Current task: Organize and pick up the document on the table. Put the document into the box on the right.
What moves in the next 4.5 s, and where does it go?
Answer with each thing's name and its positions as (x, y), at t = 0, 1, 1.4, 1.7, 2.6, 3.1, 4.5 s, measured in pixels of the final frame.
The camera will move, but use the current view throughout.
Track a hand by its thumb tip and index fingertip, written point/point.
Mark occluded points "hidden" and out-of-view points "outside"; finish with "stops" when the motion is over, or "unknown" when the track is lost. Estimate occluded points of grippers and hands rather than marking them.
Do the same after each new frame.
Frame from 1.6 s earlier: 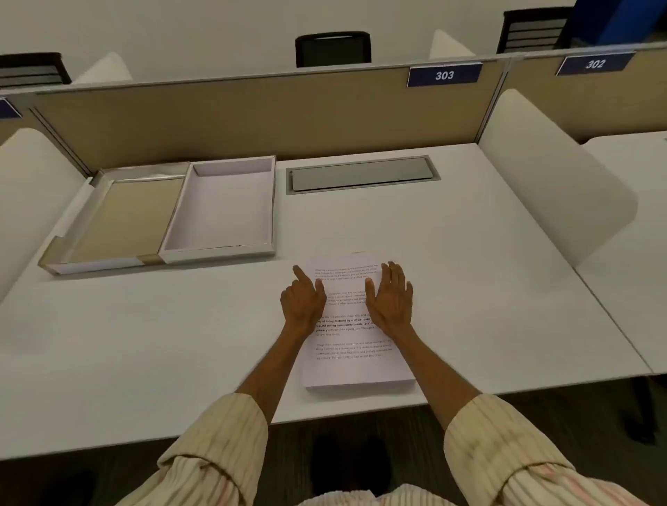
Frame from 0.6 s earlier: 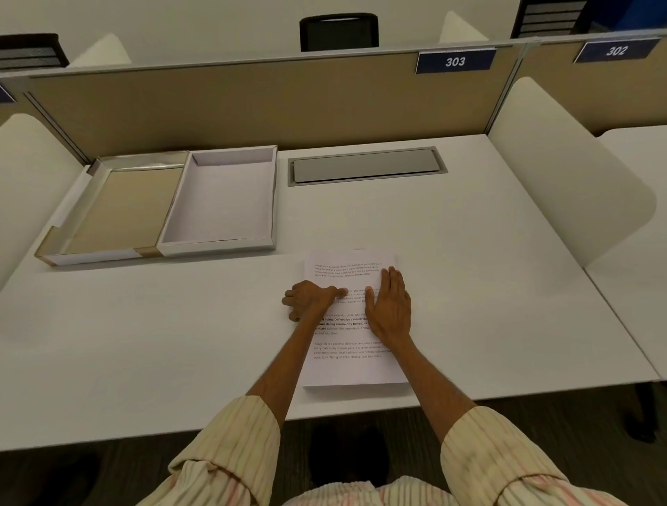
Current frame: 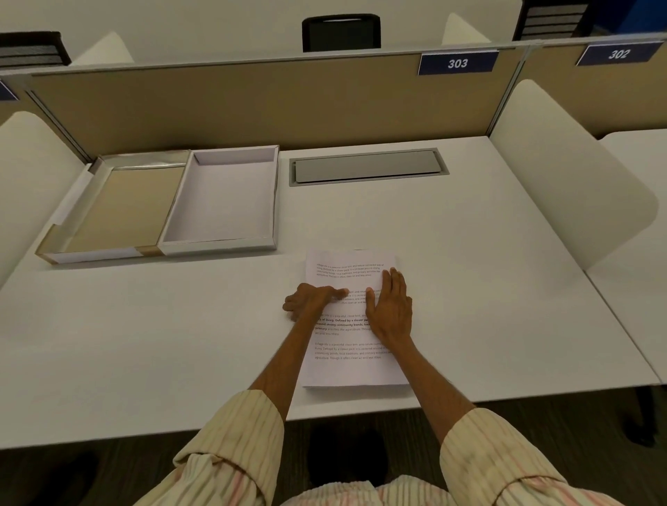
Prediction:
stack of printed paper: (353, 314) (362, 305) (358, 242) (359, 260) (358, 255) (351, 254) (289, 259)
left hand: (344, 289)/(311, 294) (346, 285)/(331, 279) (331, 238)/(316, 217) (336, 251)/(324, 229) (331, 232)/(316, 223) (321, 240)/(313, 237) (257, 255)/(259, 251)
right hand: (373, 289)/(389, 270) (386, 260)/(384, 270) (393, 201)/(393, 199) (399, 217)/(394, 220) (387, 223)/(387, 229) (381, 238)/(379, 245) (319, 224)/(328, 241)

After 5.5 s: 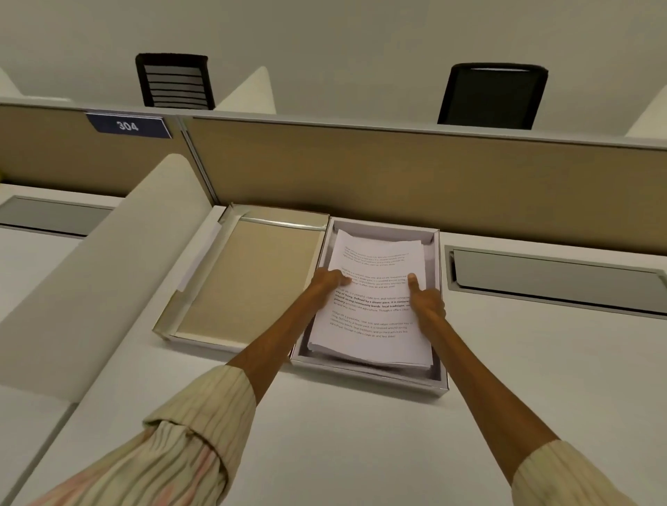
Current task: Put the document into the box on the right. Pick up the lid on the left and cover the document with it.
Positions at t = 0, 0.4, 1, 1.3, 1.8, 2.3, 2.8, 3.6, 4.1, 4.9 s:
stack of printed paper: (375, 295) (373, 295) (375, 307) (371, 303) (374, 304) (363, 333) stops
gold-edged box lid: (251, 280) (251, 280) (251, 280) (251, 280) (251, 280) (251, 280) (251, 280) (251, 280) (247, 279) (296, 227)
left hand: (349, 282)/(345, 280) (347, 282)/(338, 281) (337, 298)/(331, 293) (337, 293)/(326, 293) (333, 292)/(329, 293) (321, 291)/(317, 292) (279, 308)/(277, 300) (226, 343)/(174, 334) (220, 338)/(180, 329) (294, 311)/(250, 285)
right hand: (411, 273)/(414, 297) (412, 279)/(412, 302) (407, 315)/(419, 313) (402, 312)/(414, 311) (406, 309)/(417, 306) (400, 297)/(401, 303) (348, 303)/(361, 294) (253, 354)/(265, 338) (255, 359)/(257, 356) (249, 205)/(268, 218)

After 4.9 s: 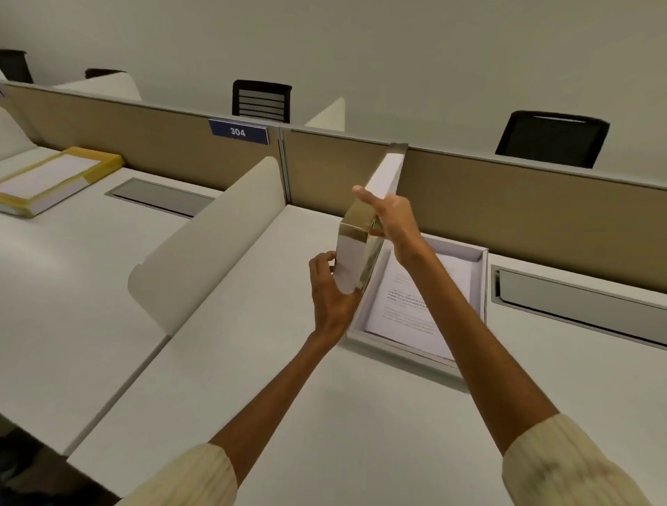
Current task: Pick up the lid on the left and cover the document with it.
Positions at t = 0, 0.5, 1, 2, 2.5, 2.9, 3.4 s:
gold-edged box lid: (370, 220) (399, 250) (406, 249) (426, 291) (428, 296) (426, 297) (421, 303)
left hand: (366, 281)/(334, 255) (357, 290)/(345, 304) (359, 284)/(342, 297) (376, 326)/(348, 334) (381, 330)/(351, 324) (383, 295)/(364, 289) (380, 247)/(372, 247)
right hand: (356, 187)/(362, 201) (415, 244)/(441, 232) (453, 259)/(461, 258) (479, 320)/(483, 337) (479, 338)/(486, 353) (482, 317)/(491, 320) (492, 265)/(489, 276)

